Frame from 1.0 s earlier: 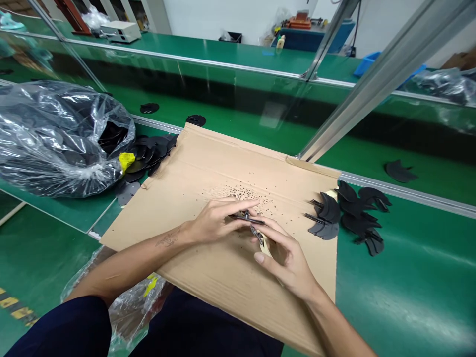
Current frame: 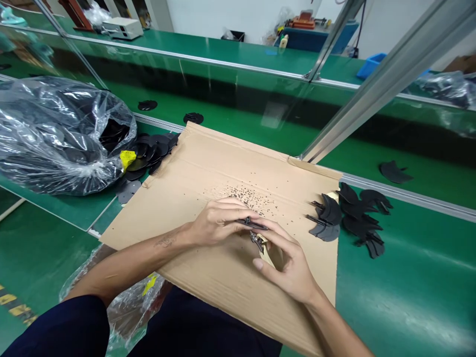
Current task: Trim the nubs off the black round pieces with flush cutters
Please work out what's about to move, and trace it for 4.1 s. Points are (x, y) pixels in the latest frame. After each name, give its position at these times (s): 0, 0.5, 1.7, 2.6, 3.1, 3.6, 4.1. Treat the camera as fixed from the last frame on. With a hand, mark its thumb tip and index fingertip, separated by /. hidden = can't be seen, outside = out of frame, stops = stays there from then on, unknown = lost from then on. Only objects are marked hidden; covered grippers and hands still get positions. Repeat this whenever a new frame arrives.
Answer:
flush cutters with cream handles: (261, 246) (272, 249) (271, 226) (267, 231) (266, 228) (267, 230) (273, 227)
black round layered piece: (249, 223) (240, 212) (235, 225) (245, 208) (247, 214) (249, 216) (251, 219)
left hand: (252, 225)/(264, 218) (248, 200)/(245, 197) (251, 218)/(247, 215) (245, 201)/(247, 191) (248, 210)/(250, 203) (251, 210)/(250, 203) (254, 212)/(253, 203)
right hand: (251, 255)/(247, 227) (269, 258)/(253, 229) (270, 228)/(268, 212) (264, 231)/(269, 218) (269, 229)/(269, 220) (275, 233)/(271, 223) (273, 226)/(275, 216)

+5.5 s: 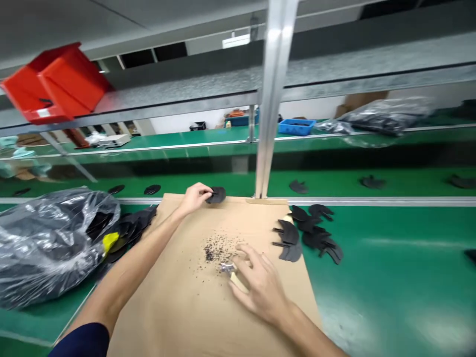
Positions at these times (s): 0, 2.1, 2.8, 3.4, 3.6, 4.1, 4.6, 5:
flush cutters with cream handles: (233, 274) (247, 253) (253, 244) (252, 250) (252, 252) (244, 259) stops
black round layered piece: (216, 195) (188, 190) stops
black crescent piece with stem: hidden (217, 241) (234, 250) (231, 258) (231, 263) (224, 272) stops
black flat disc: hidden hidden hidden (197, 231) (212, 241) (214, 252) (216, 263) (218, 265)
left hand: (210, 194)/(213, 194) (216, 239)/(212, 230) (133, 224)/(134, 222) (191, 228)/(189, 223) (212, 235)/(206, 224) (215, 246)/(220, 239) (220, 258)/(226, 244) (222, 261)/(226, 249)
right hand: (236, 276)/(232, 262) (242, 259)/(242, 258) (233, 247)/(246, 251) (234, 251)/(244, 254) (234, 252)/(242, 257) (227, 261)/(229, 258) stops

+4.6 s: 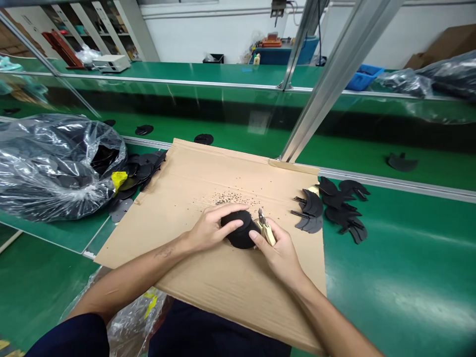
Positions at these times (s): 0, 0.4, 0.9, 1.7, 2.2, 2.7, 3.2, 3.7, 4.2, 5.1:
flush cutters with cream handles: (266, 228) (267, 227) (265, 237) (266, 243) (263, 243) (265, 240) (254, 237) (247, 244) (259, 223) (248, 232)
black crescent piece with stem: (242, 234) (242, 231) (251, 230) (240, 236) (240, 239) (240, 229) (224, 233) (221, 240) (230, 235) (229, 217)
black flat disc: (236, 223) (238, 225) (248, 229) (237, 235) (237, 238) (237, 229) (223, 230) (221, 237) (229, 232) (228, 216)
left hand: (241, 219)/(249, 207) (243, 223)/(249, 211) (242, 230)/(254, 227) (245, 239)/(253, 232) (240, 237)/(251, 235) (241, 234)/(251, 221) (231, 230)/(233, 225) (230, 239)/(229, 235) (243, 233)/(247, 215) (236, 205)/(235, 206)
right hand: (249, 227)/(248, 224) (251, 224)/(250, 222) (249, 231)/(250, 231) (252, 234)/(250, 237) (249, 236)/(248, 238) (248, 234)/(250, 236) (245, 236)/(245, 229) (242, 242)/(244, 242) (261, 219)/(262, 214) (254, 230)/(251, 219)

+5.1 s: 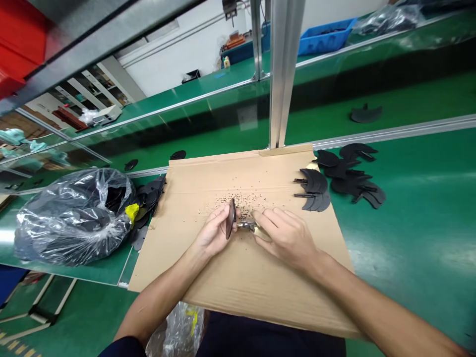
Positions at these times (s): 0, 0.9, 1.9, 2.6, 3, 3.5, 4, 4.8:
flush cutters with cream handles: (253, 228) (252, 227) (266, 217) (255, 243) (262, 227) (260, 229) (251, 238) (275, 231)
black crescent piece with stem: (231, 218) (231, 221) (232, 217) (245, 224) (244, 193) (224, 151) (214, 152) (198, 151)
black flat disc: (230, 218) (231, 221) (229, 215) (242, 226) (241, 193) (224, 151) (213, 152) (198, 151)
black crescent piece with stem: (314, 181) (314, 181) (314, 181) (314, 181) (314, 181) (314, 181) (314, 181) (264, 184)
left hand: (235, 205)/(234, 206) (233, 207)/(229, 210) (227, 200)/(226, 202) (242, 219)/(245, 218) (236, 190)/(238, 190) (230, 142)/(226, 135) (220, 145)/(217, 144) (254, 185)/(257, 184)
right hand: (257, 224)/(252, 215) (258, 226)/(250, 217) (262, 214)/(261, 205) (253, 237)/(247, 233) (258, 227)/(253, 216) (257, 236)/(258, 221) (252, 242)/(251, 229) (272, 224)/(259, 213)

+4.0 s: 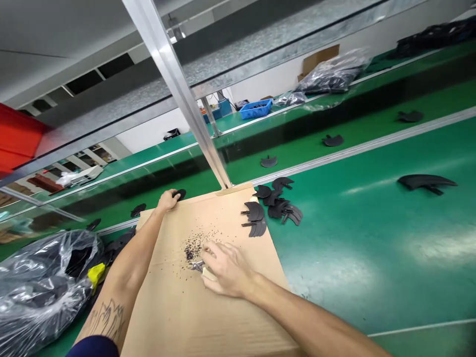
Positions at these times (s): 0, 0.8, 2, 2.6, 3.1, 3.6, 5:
flush cutters with cream handles: (202, 269) (214, 256) (215, 237) (217, 237) (209, 247) (209, 251) (202, 260)
black crescent piece with stem: (179, 195) (134, 207) stops
black flat disc: (178, 195) (134, 207) stops
black crescent piece with stem: (254, 211) (213, 218) (209, 252) (210, 252) (203, 264) (202, 264) (195, 268)
black flat disc: hidden hidden hidden (160, 236) (188, 257) (188, 261) (183, 268)
left hand: (182, 189)/(180, 188) (201, 220)/(205, 219) (97, 261)/(102, 259) (145, 231)/(161, 229) (189, 251)/(191, 244) (190, 256)/(190, 245) (187, 268)/(191, 260)
right hand: (203, 273)/(202, 260) (211, 251)/(201, 243) (196, 244)/(207, 242) (197, 242)/(207, 240) (191, 256)/(197, 248) (192, 255)/(200, 257) (190, 264)/(191, 265)

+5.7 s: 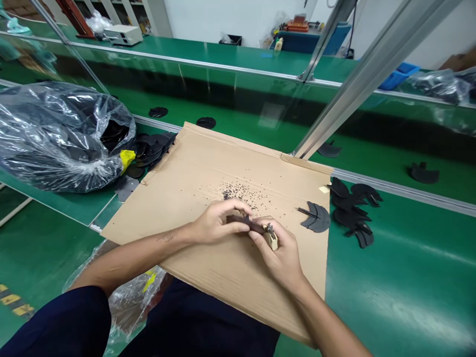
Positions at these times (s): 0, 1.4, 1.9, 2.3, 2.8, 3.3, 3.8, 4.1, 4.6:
flush cutters with cream handles: (271, 237) (254, 240) (262, 222) (261, 223) (256, 225) (252, 222) (255, 222) (259, 213) (268, 219)
black crescent piece with stem: (247, 224) (228, 236) (232, 232) (233, 207) (238, 204) (240, 210) (242, 212) (238, 214) (241, 193)
black flat disc: (243, 222) (228, 232) (232, 229) (232, 204) (237, 203) (239, 210) (240, 210) (236, 209) (237, 191)
left hand: (249, 224)/(252, 211) (236, 239)/(239, 233) (245, 237)/(253, 221) (244, 199)/(244, 191) (240, 197)/(239, 184) (245, 206)/(243, 201) (246, 206)/(248, 199) (242, 207)/(243, 202) (239, 189)/(235, 183)
right hand: (252, 228)/(253, 231) (251, 233)/(251, 235) (272, 219)/(266, 219) (266, 221)/(267, 216) (259, 223)/(257, 211) (262, 223)/(255, 212) (264, 223)/(254, 212) (270, 219)/(262, 207) (264, 219)/(265, 204)

